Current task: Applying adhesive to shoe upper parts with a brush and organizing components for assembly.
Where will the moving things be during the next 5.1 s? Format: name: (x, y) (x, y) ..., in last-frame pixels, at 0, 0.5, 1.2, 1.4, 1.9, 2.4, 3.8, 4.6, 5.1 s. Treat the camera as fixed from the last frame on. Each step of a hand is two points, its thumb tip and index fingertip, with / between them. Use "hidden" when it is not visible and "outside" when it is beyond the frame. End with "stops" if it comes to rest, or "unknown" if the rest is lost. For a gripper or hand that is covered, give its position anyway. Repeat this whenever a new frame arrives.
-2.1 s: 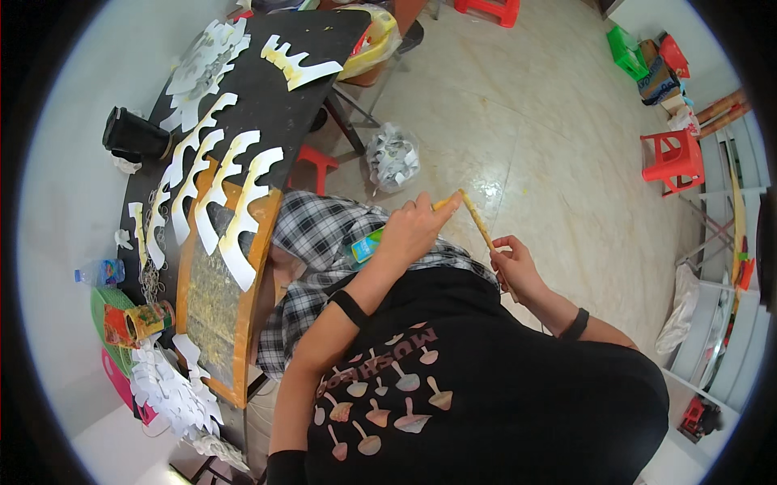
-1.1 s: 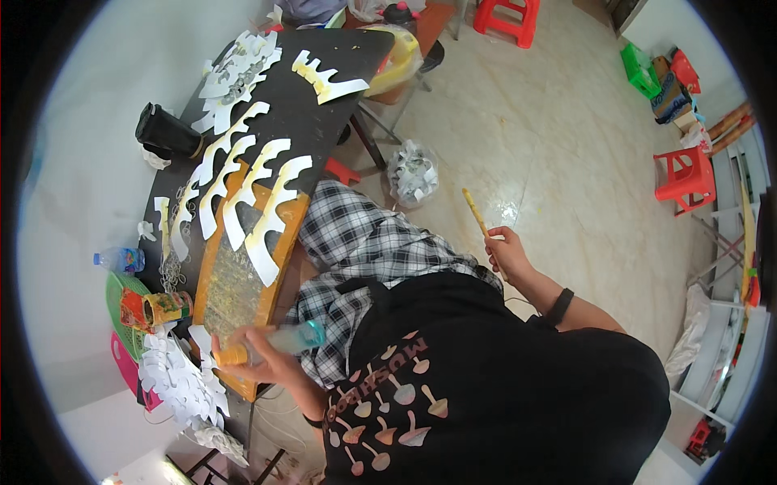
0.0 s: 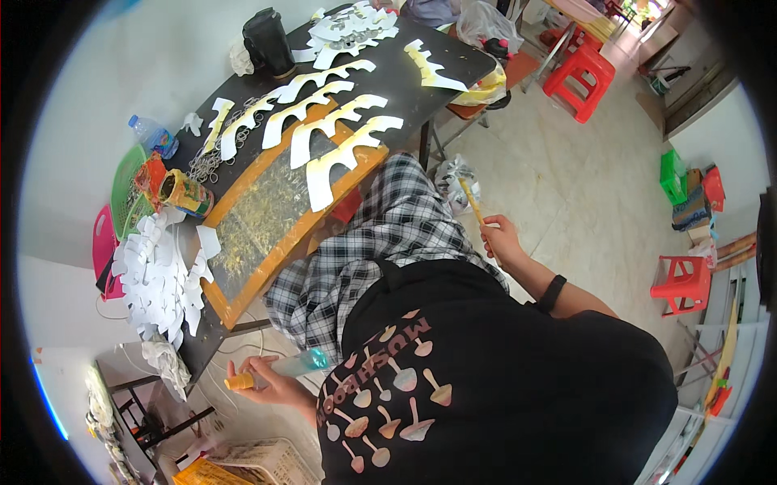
clear squeeze bottle with orange nozzle: (283, 369) (289, 396) (349, 235) (380, 241) (403, 226) (287, 224) (128, 208) (115, 234) (115, 234)
wooden glue brush: (478, 216) (473, 202) (506, 227) (510, 238) (518, 229) (503, 200) hidden (264, 121) (150, 281)
crumpled white rag: (166, 364) (166, 364) (166, 364) (166, 364) (166, 364) (166, 364) (166, 364) (159, 354) (143, 402)
left hand: (254, 359)/(231, 361) (257, 390)/(238, 393) (353, 245)/(340, 212) (442, 213)/(463, 181) (456, 193)/(473, 163) (288, 199)/(250, 183) (106, 199)/(95, 226) (169, 342)/(160, 357) (121, 419)/(123, 412)
right hand: (480, 228)/(484, 222) (474, 217)/(478, 212) (510, 232)/(509, 231) (515, 242)/(512, 242) (527, 235)/(523, 233) (510, 202)/(509, 209) (499, 166)/(494, 172) (304, 166)/(296, 134) (194, 292)/(172, 277)

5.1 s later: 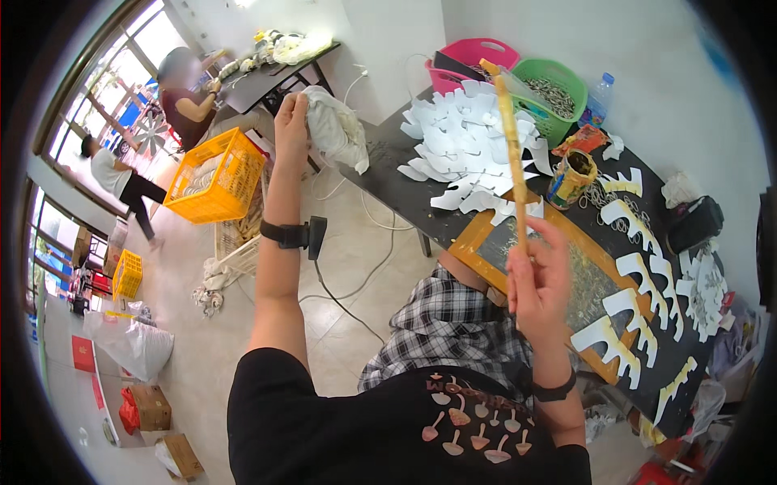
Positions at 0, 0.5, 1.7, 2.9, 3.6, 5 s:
wooden glue brush: (518, 188) (351, 170) (326, 225) hidden hidden hidden
crumpled white rag: (335, 130) (325, 246) (308, 236) (329, 235) (330, 248) (333, 238)
left hand: (304, 97)/(313, 100) (324, 193)/(330, 193) (281, 212)/(270, 195) (304, 238)/(297, 226) (326, 244)/(340, 228) (337, 252)/(329, 227)
right hand: (517, 255)/(527, 221) (357, 239)/(358, 198) (357, 260)/(353, 237) (358, 267)/(347, 267) (355, 274)/(352, 246) (376, 262)/(378, 240)

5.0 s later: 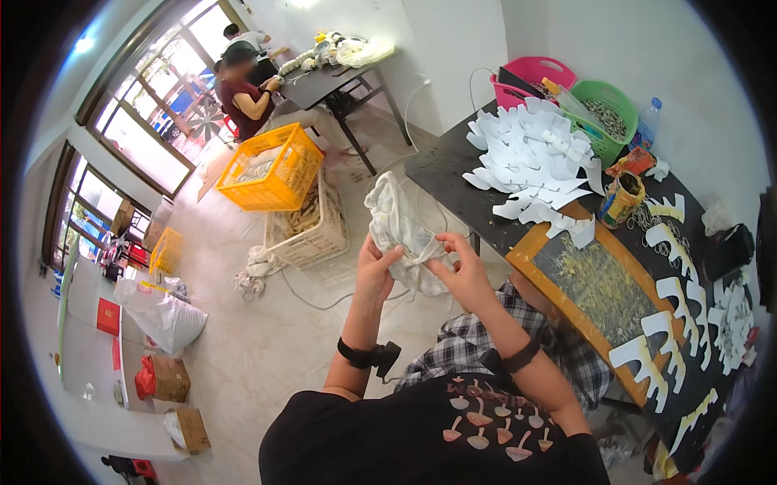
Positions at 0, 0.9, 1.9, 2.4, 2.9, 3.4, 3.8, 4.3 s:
crumpled white rag: (401, 233) (406, 247) (414, 152) (442, 143) (438, 162) (444, 155) (439, 163) (439, 163)
left hand: (401, 247)/(395, 223) (407, 251)/(419, 238) (419, 151)/(412, 155) (439, 153)/(429, 139) (439, 151)/(441, 148) (443, 155)/(444, 151) (539, 235)/(549, 224) (613, 326)/(626, 308)
right hand: (437, 261)/(441, 240) (427, 288)/(416, 273) (501, 304)/(493, 290) (514, 307)/(505, 296) (521, 307)/(511, 298) (532, 323)/(525, 311) (596, 352)/(580, 378) (653, 425)/(665, 419)

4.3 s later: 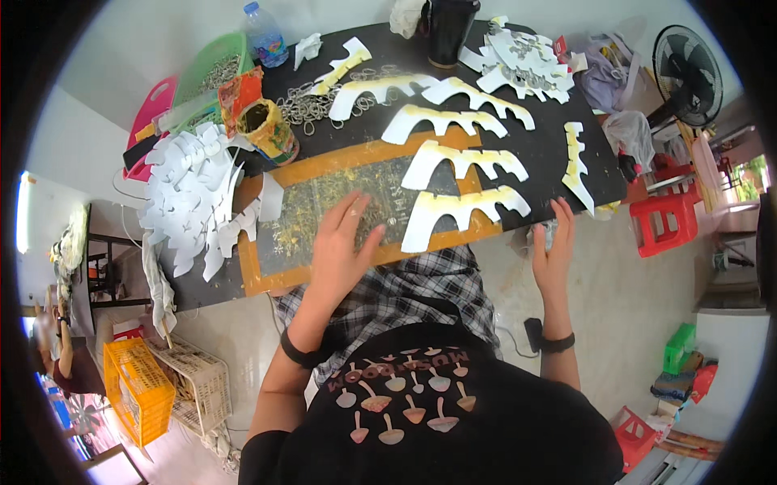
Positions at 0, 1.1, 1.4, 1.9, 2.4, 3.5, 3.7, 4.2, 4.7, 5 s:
white notched shoe upper piece: (379, 86) (390, 80) (395, 74) (370, 62) (396, 37) (364, 71) (385, 70) stops
oval metal ring: hidden hidden hidden hidden hidden hidden (338, 103) (363, 97) (413, 97) (420, 106)
left hand: (378, 230)/(370, 203) (336, 100)/(329, 93) (348, 63)/(341, 59) (362, 73)/(349, 64) (383, 83)/(381, 68) (330, 112)/(325, 104) (338, 97)/(338, 94) (363, 93)/(361, 96) (392, 106)/(393, 99) (386, 110)/(389, 104)
right hand: (538, 228)/(544, 209) (467, 95)/(468, 96) (412, 81)/(420, 73) (382, 49)/(385, 47) (412, 23)/(420, 25) (371, 80)/(376, 82) (354, 92)/(356, 90) (366, 100)/(363, 94) (413, 96)/(409, 92) (423, 100)/(421, 100)

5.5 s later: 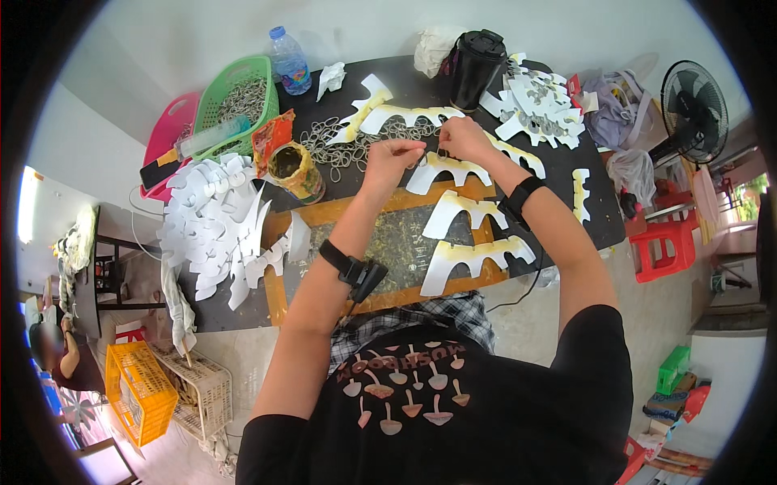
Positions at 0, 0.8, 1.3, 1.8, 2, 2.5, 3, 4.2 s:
oval metal ring: (424, 145) (462, 156) stops
oval metal ring: hidden (426, 143) (437, 157) (453, 194) stops
oval metal ring: hidden hidden hidden hidden hidden (396, 175) (474, 187) (478, 200)
left hand: (421, 153)/(424, 146) (428, 148)/(421, 139) (434, 148)/(426, 145) (342, 171)/(338, 167) (344, 169)/(339, 165) (390, 180)/(391, 172) (362, 173)/(359, 159) (408, 147)/(421, 142)
right hand: (444, 145)/(445, 142) (460, 150)/(460, 148) (440, 158)/(435, 152) (456, 187)/(455, 184) (462, 186)/(461, 181) (434, 180)/(437, 179) (478, 183)/(482, 185) (435, 164)/(431, 153)

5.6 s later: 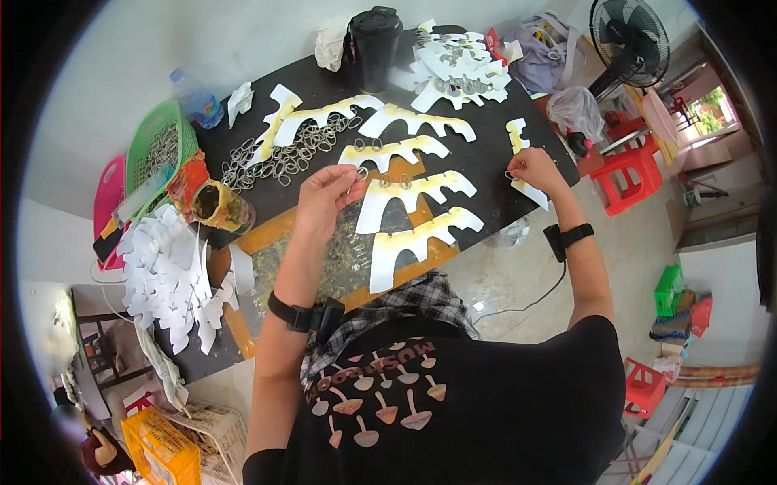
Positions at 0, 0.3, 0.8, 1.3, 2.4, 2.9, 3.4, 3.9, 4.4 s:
oval metal ring: (361, 173) (374, 177) (455, 153) (513, 157) hidden hidden hidden hidden hidden
oval metal ring: hidden hidden hidden (389, 184) (404, 127) (394, 93) (389, 99) (394, 104) (396, 104)
left hand: (351, 173)/(353, 170) (367, 175)/(368, 172) (408, 178)/(407, 174) (383, 178)/(387, 175) (368, 167)/(360, 159) (305, 192)/(299, 188) (272, 182)/(239, 169) (261, 175)/(252, 171) (257, 176)/(249, 174)
right hand: (515, 171)/(513, 169) (504, 164)/(505, 162) (469, 153)/(465, 146) (520, 157)/(520, 153) (413, 122)/(411, 120) (405, 98)/(403, 98) (397, 100)/(389, 89) (401, 107)/(398, 100) (401, 108)/(400, 99)

